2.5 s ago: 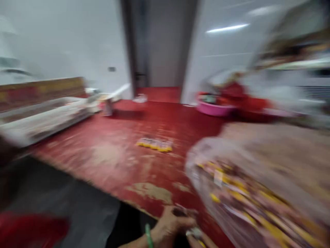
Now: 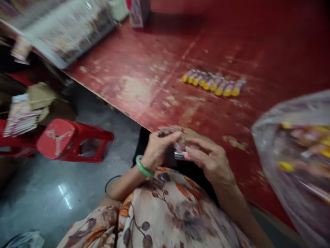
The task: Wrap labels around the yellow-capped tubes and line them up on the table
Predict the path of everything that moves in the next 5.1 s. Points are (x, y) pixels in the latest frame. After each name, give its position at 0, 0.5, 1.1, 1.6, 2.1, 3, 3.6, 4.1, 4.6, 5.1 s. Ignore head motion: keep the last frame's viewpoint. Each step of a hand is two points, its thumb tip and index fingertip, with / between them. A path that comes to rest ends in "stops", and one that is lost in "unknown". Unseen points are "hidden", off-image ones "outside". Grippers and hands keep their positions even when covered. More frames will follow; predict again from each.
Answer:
stack of printed label sleeves: (169, 134) (168, 145) (171, 147) (180, 141) (178, 133) (182, 132) (178, 127) (178, 129) (177, 130) (185, 136)
yellow-capped tube: (183, 155) hidden hidden hidden (214, 163) (201, 150) (217, 152) (204, 150) (194, 142) (200, 141)
left hand: (184, 134)/(180, 133) (179, 145)/(175, 138) (185, 151)/(182, 146) (191, 145)/(187, 147) (190, 134)/(186, 133) (195, 133)/(192, 134) (190, 127)/(186, 131) (191, 128)/(188, 132) (192, 133)/(190, 135) (202, 143)/(198, 141)

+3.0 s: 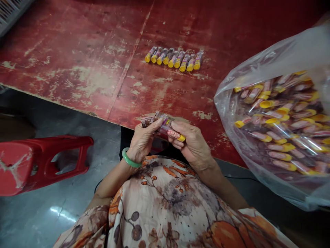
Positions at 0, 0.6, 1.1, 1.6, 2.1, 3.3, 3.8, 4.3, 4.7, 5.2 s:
stack of printed label sleeves: (152, 121) (147, 116) (147, 119) (146, 120) (154, 125) (158, 129) (158, 128) (156, 125) (151, 124) (159, 124)
yellow-capped tube: (173, 134) (186, 132) (175, 133) (164, 128) (169, 126) (172, 129) (171, 129) (169, 126) (214, 55) (199, 56)
left hand: (163, 118)/(162, 120) (158, 113)/(156, 118) (159, 114)/(158, 119) (161, 120)/(160, 122) (171, 128)/(169, 126) (172, 131)/(171, 130) (172, 130)/(172, 130) (169, 127)/(169, 127) (159, 118)/(163, 124) (164, 120)/(169, 121)
right hand: (173, 124)/(172, 129) (182, 135)/(182, 127) (171, 138)/(174, 131) (163, 142)/(167, 128) (179, 137)/(174, 134) (176, 141)/(175, 115) (174, 140)/(173, 117) (171, 138)/(168, 115) (204, 64)/(211, 45) (194, 68)/(200, 43)

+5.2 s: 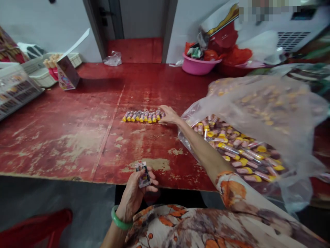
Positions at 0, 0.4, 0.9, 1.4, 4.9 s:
stack of printed label sleeves: (143, 174) (150, 166) (163, 165) (176, 168) hidden
yellow-capped tube: (159, 115) (157, 115) (168, 115) stops
left hand: (146, 169)/(151, 169) (154, 164)/(155, 161) (172, 166)/(168, 162) (189, 174)/(180, 167) unknown
right hand: (159, 122)/(157, 108) (159, 120)/(156, 108) (210, 129)/(203, 125) (209, 130)/(204, 126) (228, 184)/(237, 178)

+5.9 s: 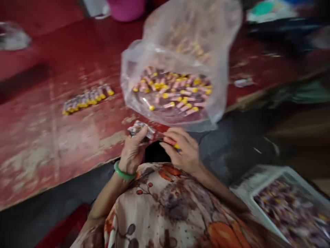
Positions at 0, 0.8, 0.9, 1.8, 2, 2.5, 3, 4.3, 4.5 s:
stack of printed label sleeves: hidden (120, 133) (118, 133) (115, 133) (120, 136) (117, 137) (115, 140) (94, 150) (92, 152)
yellow-capped tube: (170, 142) (138, 138) (137, 139) (128, 133) (127, 131) (122, 131) (121, 134) (107, 86) (106, 93)
right hand: (163, 142)/(160, 135) (138, 141)/(135, 135) (136, 141)/(132, 135) (134, 143)/(130, 128) (131, 139)/(129, 125) (134, 135)/(124, 131) (134, 138)/(123, 135) (107, 87)/(111, 87) (107, 93)/(109, 93)

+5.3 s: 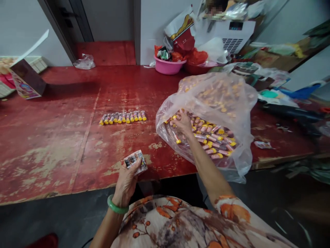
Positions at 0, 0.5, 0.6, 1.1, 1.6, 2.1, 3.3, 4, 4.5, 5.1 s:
stack of printed label sleeves: (136, 162) (137, 164) (135, 164) (131, 168) (136, 164) (135, 161) (126, 164) (123, 166) stops
yellow-capped tube: hidden (155, 166) (152, 170) (160, 165) (156, 166) (158, 162) (153, 170) (151, 171) (148, 172) (141, 171)
left hand: (143, 159)/(140, 157) (146, 160)/(143, 157) (144, 162)/(142, 159) (140, 164)/(137, 161) (142, 161)/(142, 159) (143, 160)/(140, 157) (134, 159)/(132, 157) (132, 159)/(130, 158) (131, 159)/(130, 159) (132, 160)/(131, 161)
right hand: (172, 121)/(173, 117) (151, 162)/(149, 158) (146, 166)/(145, 162) (153, 160)/(152, 160) (147, 165)/(150, 166) (152, 158)/(150, 157) (156, 171)/(157, 166) (154, 172)/(156, 168) (151, 175)/(151, 170) (143, 177)/(143, 174)

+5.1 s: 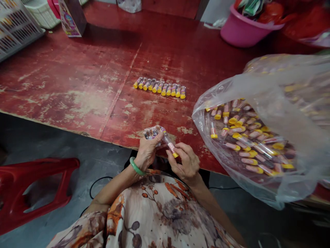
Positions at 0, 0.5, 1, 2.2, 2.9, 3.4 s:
stack of printed label sleeves: (151, 133) (150, 131) (151, 133) (161, 140) (163, 142) (162, 138)
yellow-capped tube: (171, 146) (173, 146) (172, 146) (173, 138) (174, 138) (173, 134)
left hand: (164, 132)/(160, 133) (161, 129)/(158, 128) (164, 132)/(161, 133) (176, 143)/(173, 140) (178, 145)/(174, 142) (176, 144)/(174, 143)
right hand: (170, 152)/(173, 149) (172, 152)/(174, 150) (171, 150)/(176, 148) (179, 148)/(175, 143) (180, 149)/(176, 143) (175, 141)/(176, 134)

